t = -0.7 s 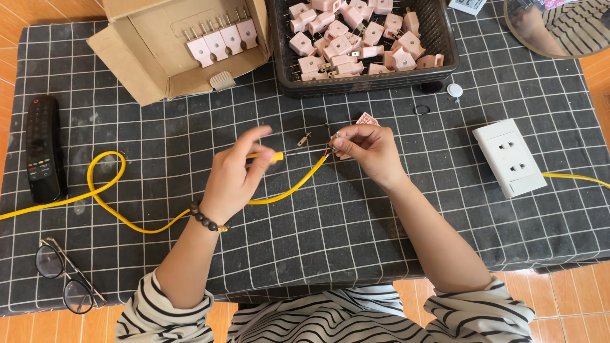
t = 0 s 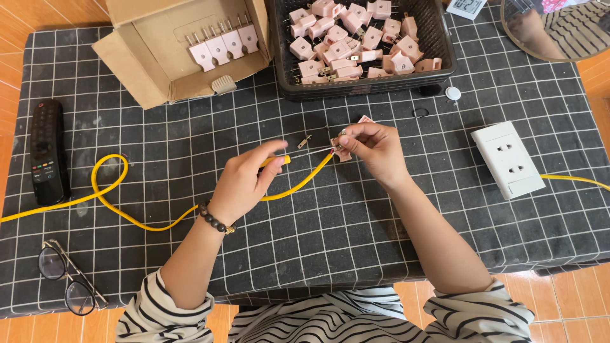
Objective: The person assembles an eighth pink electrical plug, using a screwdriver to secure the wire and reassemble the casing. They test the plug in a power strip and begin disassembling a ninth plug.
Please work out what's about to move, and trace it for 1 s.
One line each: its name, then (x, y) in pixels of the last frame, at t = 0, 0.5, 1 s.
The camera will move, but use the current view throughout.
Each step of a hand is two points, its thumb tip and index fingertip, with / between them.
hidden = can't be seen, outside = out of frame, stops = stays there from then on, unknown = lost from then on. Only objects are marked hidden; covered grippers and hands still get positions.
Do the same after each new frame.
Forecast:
yellow-handled screwdriver: (286, 159) (288, 166) (303, 185)
yellow cable with metal plug pin: (293, 190) (292, 186) (301, 180)
left hand: (280, 161)/(286, 145) (294, 175)/(291, 161) (302, 187)/(293, 185)
right hand: (338, 138)/(339, 135) (343, 130)/(341, 129) (425, 204)/(406, 185)

